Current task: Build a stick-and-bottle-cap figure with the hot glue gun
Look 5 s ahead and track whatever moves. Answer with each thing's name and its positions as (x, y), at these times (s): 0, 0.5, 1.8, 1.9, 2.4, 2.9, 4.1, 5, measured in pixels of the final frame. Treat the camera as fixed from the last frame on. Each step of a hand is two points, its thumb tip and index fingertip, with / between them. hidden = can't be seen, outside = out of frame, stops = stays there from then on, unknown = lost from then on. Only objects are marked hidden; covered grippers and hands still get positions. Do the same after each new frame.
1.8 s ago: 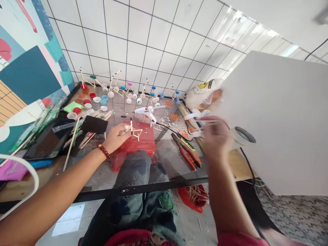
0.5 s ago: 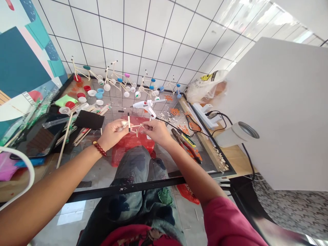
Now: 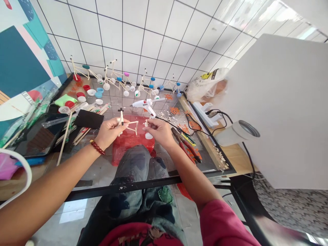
stick bicycle frame with one white cap wheel: (128, 126) (128, 126) (127, 126) (131, 151) stops
triangular stick axle with two white cap wheels: (147, 128) (146, 128) (153, 121) (158, 119) (165, 119) (164, 119) (160, 118) (167, 117)
left hand: (129, 125)/(129, 124) (128, 126)/(128, 125) (123, 123)/(117, 107) (117, 121)/(111, 107) (88, 122)/(87, 114) (88, 205)/(87, 189) unknown
right hand: (143, 128)/(143, 124) (142, 127)/(142, 124) (157, 119)/(154, 122) (162, 116)/(159, 121) (171, 113)/(166, 118) (168, 114)/(163, 119) (160, 119)/(158, 121) (169, 112)/(165, 117)

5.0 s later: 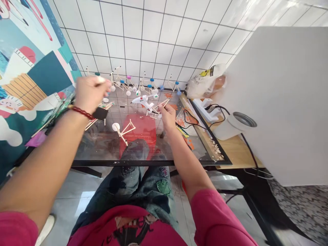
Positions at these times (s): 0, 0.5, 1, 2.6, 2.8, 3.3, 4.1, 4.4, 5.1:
triangular stick axle with two white cap wheels: (158, 109) (148, 115) (148, 115) (148, 117) (145, 113) (147, 113) (147, 114) (142, 106) (131, 90)
right hand: (159, 104)/(157, 109) (148, 116)/(149, 118) (147, 117)/(148, 116) (149, 113)/(148, 118) (146, 114)/(143, 114) (149, 110)/(147, 113) (147, 113)/(146, 114) (144, 104)/(142, 106) (150, 98)/(151, 97)

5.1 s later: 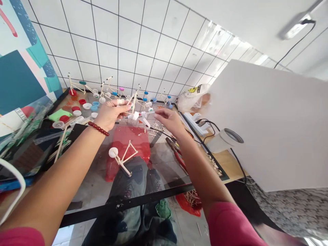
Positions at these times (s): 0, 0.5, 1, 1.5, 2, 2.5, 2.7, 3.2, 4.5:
triangular stick axle with two white cap wheels: (133, 109) (130, 111) (122, 109) (120, 107) (125, 116) (126, 118) (125, 117) (125, 116) (128, 106)
white hot glue gun: (144, 118) (142, 117) (160, 109) (158, 108) (153, 112) stops
left hand: (134, 109)/(131, 106) (131, 109)/(127, 107) (124, 111)/(121, 109) (124, 101)/(122, 104) (130, 110)/(130, 114) (133, 113)/(131, 115) (133, 112)/(130, 115) (131, 110)/(129, 115) (129, 110)/(130, 112)
right hand: (153, 117)/(153, 115) (140, 123)/(142, 121) (154, 117)/(157, 112) (157, 113)/(156, 111) (153, 118)/(151, 115) (155, 117)/(153, 115) (154, 117)/(152, 116) (154, 118)/(152, 114) (152, 119)/(152, 113)

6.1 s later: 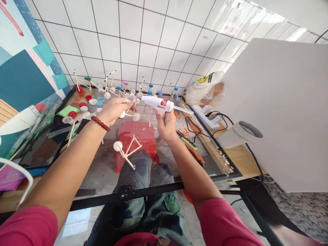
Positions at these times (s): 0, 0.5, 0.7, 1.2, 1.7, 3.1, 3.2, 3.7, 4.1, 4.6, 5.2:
triangular stick axle with two white cap wheels: hidden (131, 110) (129, 108) (128, 108) (128, 108) (128, 104) (127, 102) (126, 101) (132, 104) (144, 114) (151, 111)
white hot glue gun: (158, 105) (159, 104) (161, 104) (160, 103) (162, 103) (161, 103) (159, 107) (153, 111) (160, 111) stops
right hand: (158, 112)/(158, 104) (158, 112)/(158, 106) (159, 112)/(159, 105) (159, 112)/(159, 105) (160, 112)/(158, 105) (157, 109)/(159, 105) (156, 111)/(158, 108) (152, 117)/(154, 113) (160, 114)/(161, 114) (153, 110)/(152, 109) (151, 111)/(152, 113)

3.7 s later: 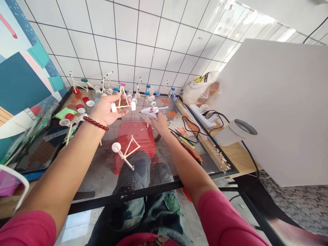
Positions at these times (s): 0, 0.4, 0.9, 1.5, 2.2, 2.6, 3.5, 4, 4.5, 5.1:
triangular stick axle with two white cap wheels: (124, 102) (129, 105) (141, 114) (148, 112) (151, 111) (150, 111) (147, 108) (119, 89) (138, 97) (149, 110)
left hand: (122, 93)/(123, 97) (128, 97)/(129, 99) (144, 108)/(144, 111) (146, 110)/(142, 107) (153, 108)/(147, 110) (150, 108)/(145, 108) (147, 105)/(143, 106) (118, 86)/(114, 91) (136, 91)/(134, 96) (152, 106)/(148, 107)
right hand: (150, 117)/(152, 113) (158, 115)/(158, 115) (150, 111)/(149, 110) (148, 111)/(149, 113) (161, 107)/(158, 108) (178, 99)/(172, 103) (156, 108)/(155, 111) (252, 125)/(249, 134) (240, 186)/(244, 176) (147, 118)/(149, 114)

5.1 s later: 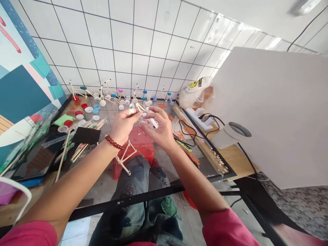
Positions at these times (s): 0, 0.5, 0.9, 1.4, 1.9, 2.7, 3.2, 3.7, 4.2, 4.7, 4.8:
stick bicycle frame with one white cap wheel: (125, 158) (125, 158) (125, 158) (125, 158) (122, 152) (118, 149) (121, 142) (123, 143) stops
triangular stick axle with two white cap wheels: (144, 115) (150, 120) (154, 125) (153, 127) (150, 130) (144, 144) (142, 146) (142, 146) (141, 146) (140, 143) (140, 143)
left hand: (146, 112)/(143, 112) (153, 117)/(149, 117) (139, 131)/(137, 127) (124, 170)/(134, 159) (122, 160)/(125, 160) (119, 146)/(118, 143) (121, 137)/(121, 138) (123, 139)/(123, 140) (126, 143)/(124, 141) (128, 145)/(125, 144) (128, 145)/(125, 144)
right hand: (142, 123)/(144, 119) (145, 123)/(143, 122) (153, 124)/(151, 125) (152, 128)/(150, 128) (150, 130)/(148, 132) (145, 145)/(146, 147) (144, 148)/(145, 149) (143, 149)/(145, 150) (138, 148)/(143, 152) (138, 145)/(138, 149) (139, 145)/(137, 148)

